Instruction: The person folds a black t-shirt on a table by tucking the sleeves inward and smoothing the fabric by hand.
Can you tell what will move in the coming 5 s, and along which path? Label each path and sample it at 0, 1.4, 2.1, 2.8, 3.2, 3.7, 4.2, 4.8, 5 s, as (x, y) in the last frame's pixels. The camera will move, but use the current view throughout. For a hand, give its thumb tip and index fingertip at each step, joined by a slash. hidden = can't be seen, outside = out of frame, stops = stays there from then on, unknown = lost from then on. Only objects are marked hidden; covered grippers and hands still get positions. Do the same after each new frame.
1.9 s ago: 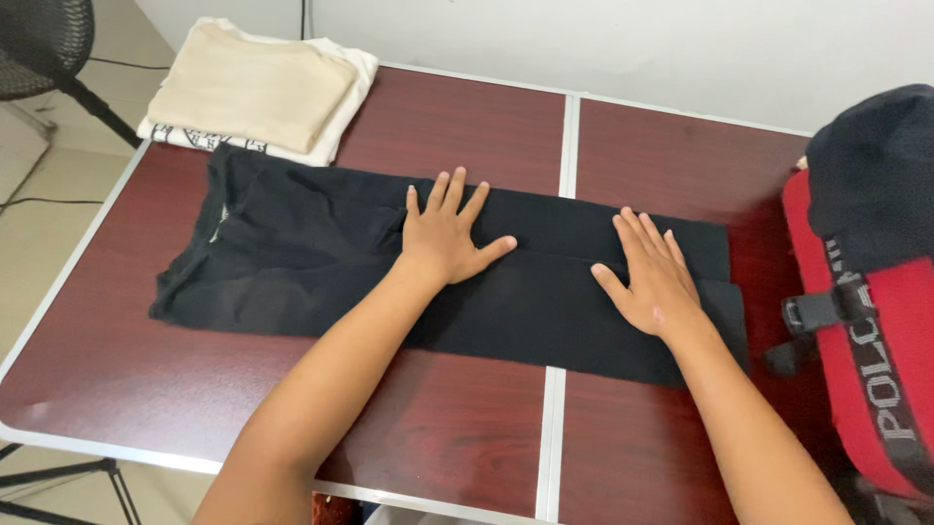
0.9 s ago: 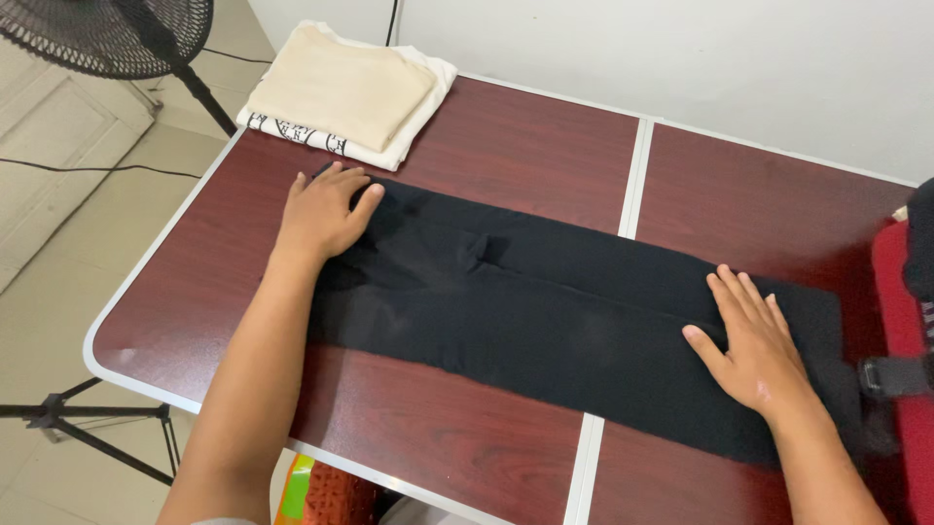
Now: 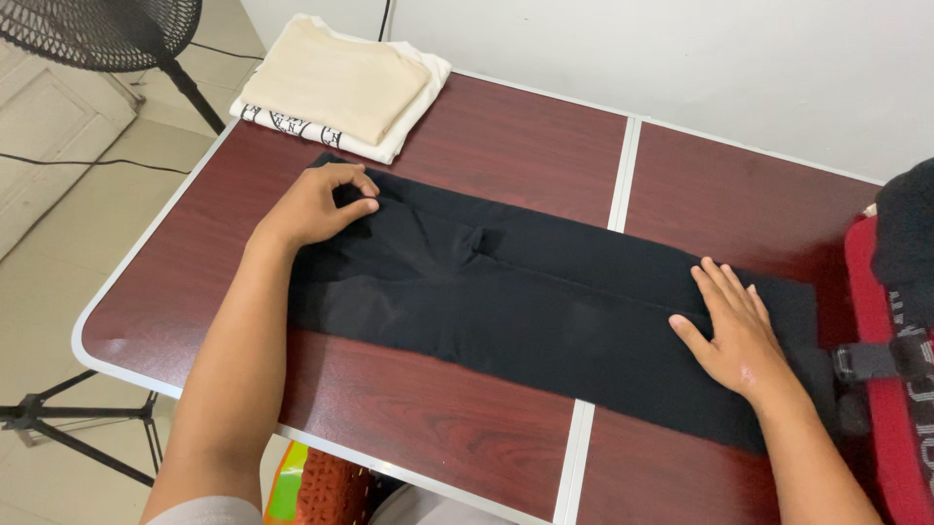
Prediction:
black garment: (531, 299) (541, 297) (529, 300) (498, 291) (494, 288) (483, 282) (510, 265) stops
left hand: (375, 207)/(367, 195) (480, 237)/(479, 226) (371, 196)/(362, 187) (348, 172)/(345, 175) (347, 170)/(337, 157) (378, 196)/(372, 175) (420, 252)/(403, 200) (381, 246)/(367, 192) (380, 244)/(364, 193)
right hand: (674, 317)/(701, 268) (676, 317)/(701, 268) (587, 296)/(586, 250) (473, 244)/(478, 234) (480, 231)/(481, 212) (445, 267)/(443, 231) (514, 362)/(517, 292) (697, 352)/(729, 299) (705, 348)/(744, 302)

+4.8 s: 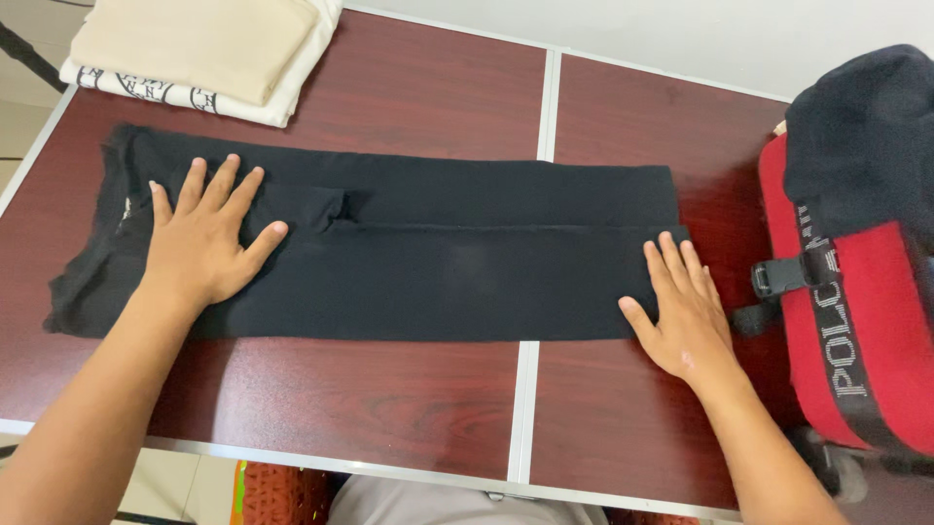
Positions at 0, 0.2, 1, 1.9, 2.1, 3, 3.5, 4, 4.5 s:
black garment: (372, 245) (372, 245) (392, 241) (382, 245) stops
left hand: (281, 230)/(255, 170) (280, 228)/(251, 170) (531, 213)/(522, 213) (570, 212)/(554, 157) (568, 213)/(553, 156) (547, 197)/(553, 154) (547, 198)/(554, 154) (567, 204)/(555, 154) (572, 206)/(557, 155)
right hand: (626, 300)/(653, 242) (634, 294)/(667, 243) (602, 221)/(608, 223) (620, 164)/(621, 161) (612, 169)/(607, 164) (556, 188)/(571, 147) (603, 186)/(658, 149) (591, 187)/(642, 155) (575, 187)/(596, 150)

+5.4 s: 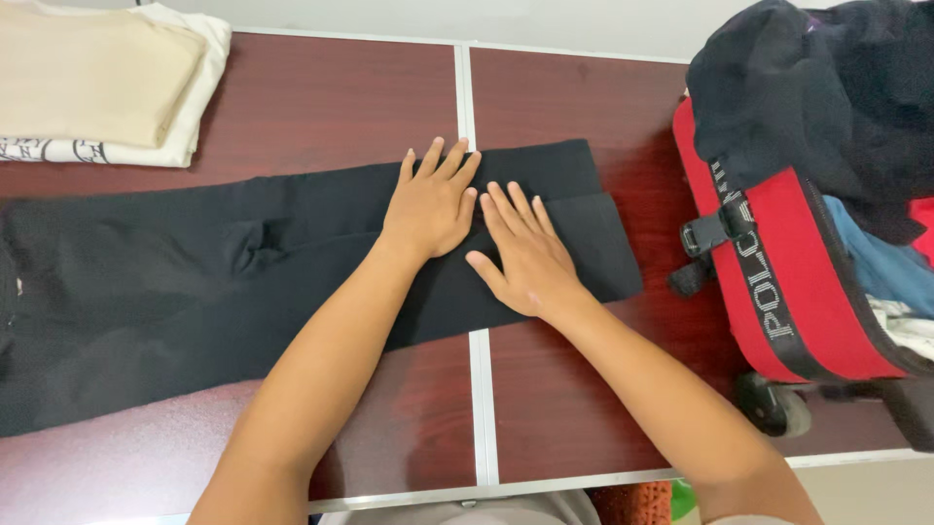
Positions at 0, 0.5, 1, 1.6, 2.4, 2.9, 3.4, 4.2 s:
left hand: (470, 191)/(471, 154) (496, 208)/(489, 152) (432, 361)/(458, 310) (141, 392)/(86, 341) (288, 234)/(265, 182) (290, 237)/(263, 180) (297, 243)/(273, 188) (300, 241)/(274, 187)
right hand: (474, 258)/(492, 200) (578, 244)/(575, 203) (578, 248)/(578, 204) (566, 252)/(575, 209) (315, 254)/(323, 190) (434, 230)/(456, 167) (465, 209)/(510, 163) (509, 189)/(551, 152)

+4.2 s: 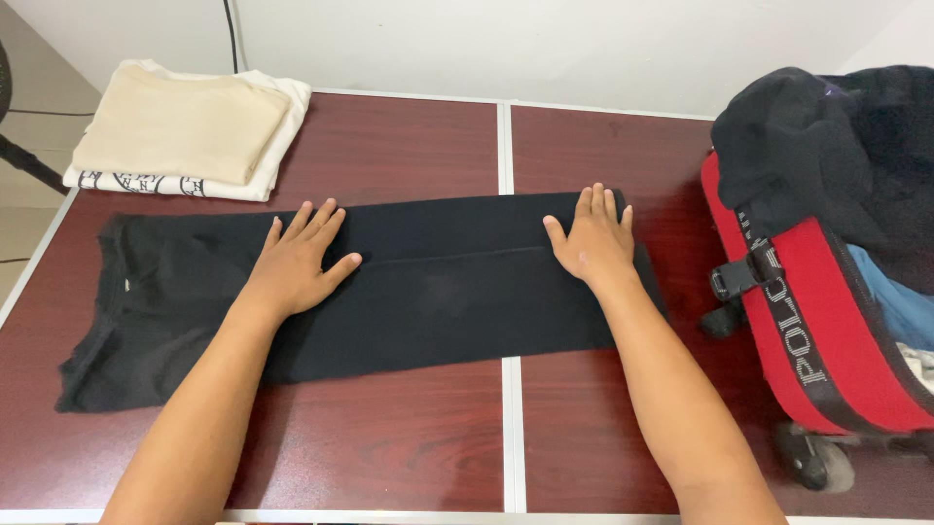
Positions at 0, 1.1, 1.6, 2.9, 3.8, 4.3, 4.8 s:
right hand: (549, 220)/(591, 187) (533, 227)/(563, 190) (526, 227)/(555, 186) (544, 226)/(564, 190) (550, 215)/(582, 182) (455, 310)/(440, 255) (484, 280)/(488, 226)

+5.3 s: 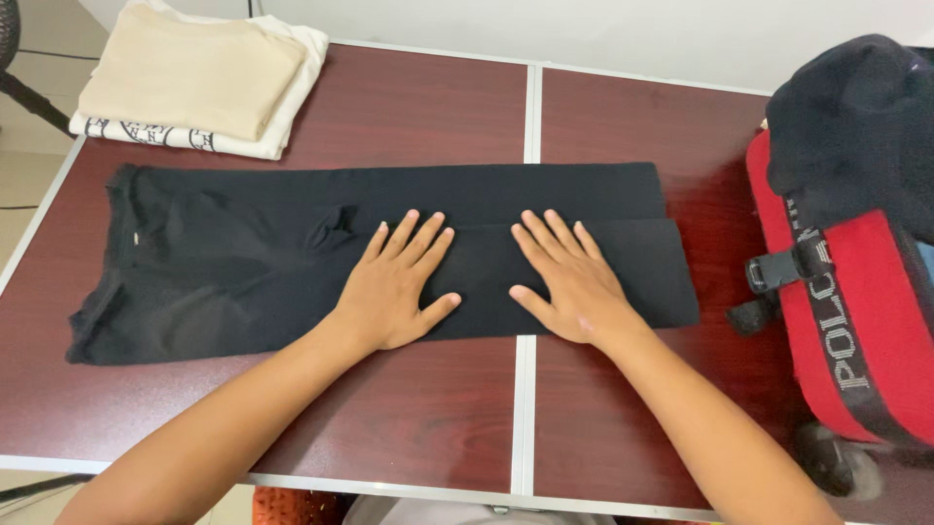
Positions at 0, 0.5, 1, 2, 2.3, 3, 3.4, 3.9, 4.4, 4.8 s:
black garment: (379, 257) (379, 257) (379, 257) (381, 287) (380, 245) (397, 231) (396, 230) (366, 236) (353, 233) (342, 242)
left hand: (457, 299)/(446, 231) (380, 327)/(377, 260) (193, 345)/(152, 287) (203, 254)/(181, 223) (205, 259)/(181, 240) (195, 279)/(175, 249) (194, 276)/(177, 249) (166, 235)/(160, 229) (181, 230)/(161, 217) (255, 270)/(251, 231)
right hand: (515, 291)/(521, 225) (580, 285)/(595, 221) (588, 281)/(597, 220) (322, 340)/(304, 264) (349, 307)/(308, 243) (498, 173)/(545, 139) (501, 157)/(536, 116) (315, 216)/(327, 202) (307, 202)/(310, 186) (293, 266)/(263, 222)

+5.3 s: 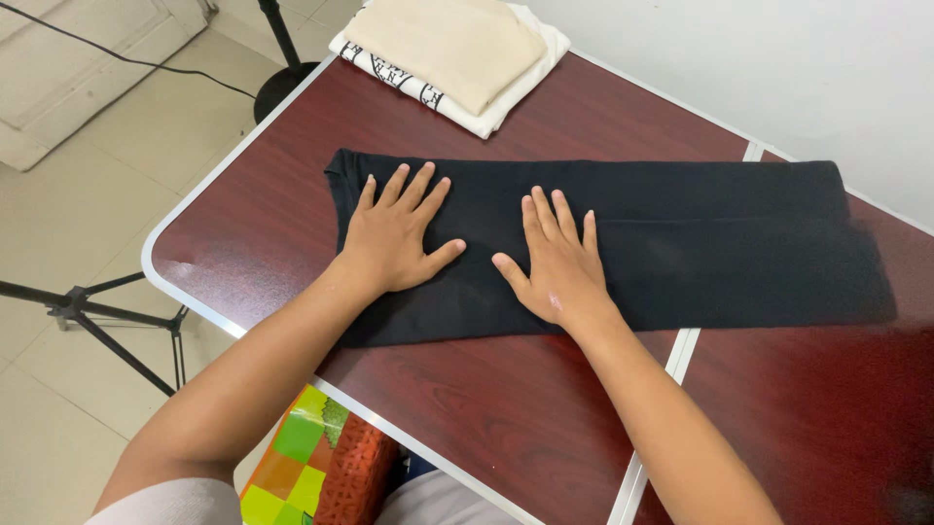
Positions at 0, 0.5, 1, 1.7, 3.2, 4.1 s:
left hand: (459, 247)/(442, 181) (461, 254)/(440, 177) (468, 246)/(436, 176) (442, 211)/(423, 153) (434, 212)/(431, 166) (414, 208)/(424, 159)
right hand: (495, 255)/(530, 197) (469, 259)/(478, 196) (535, 207)/(569, 162) (531, 213)/(563, 166) (542, 278)/(554, 218) (728, 271)/(766, 232)

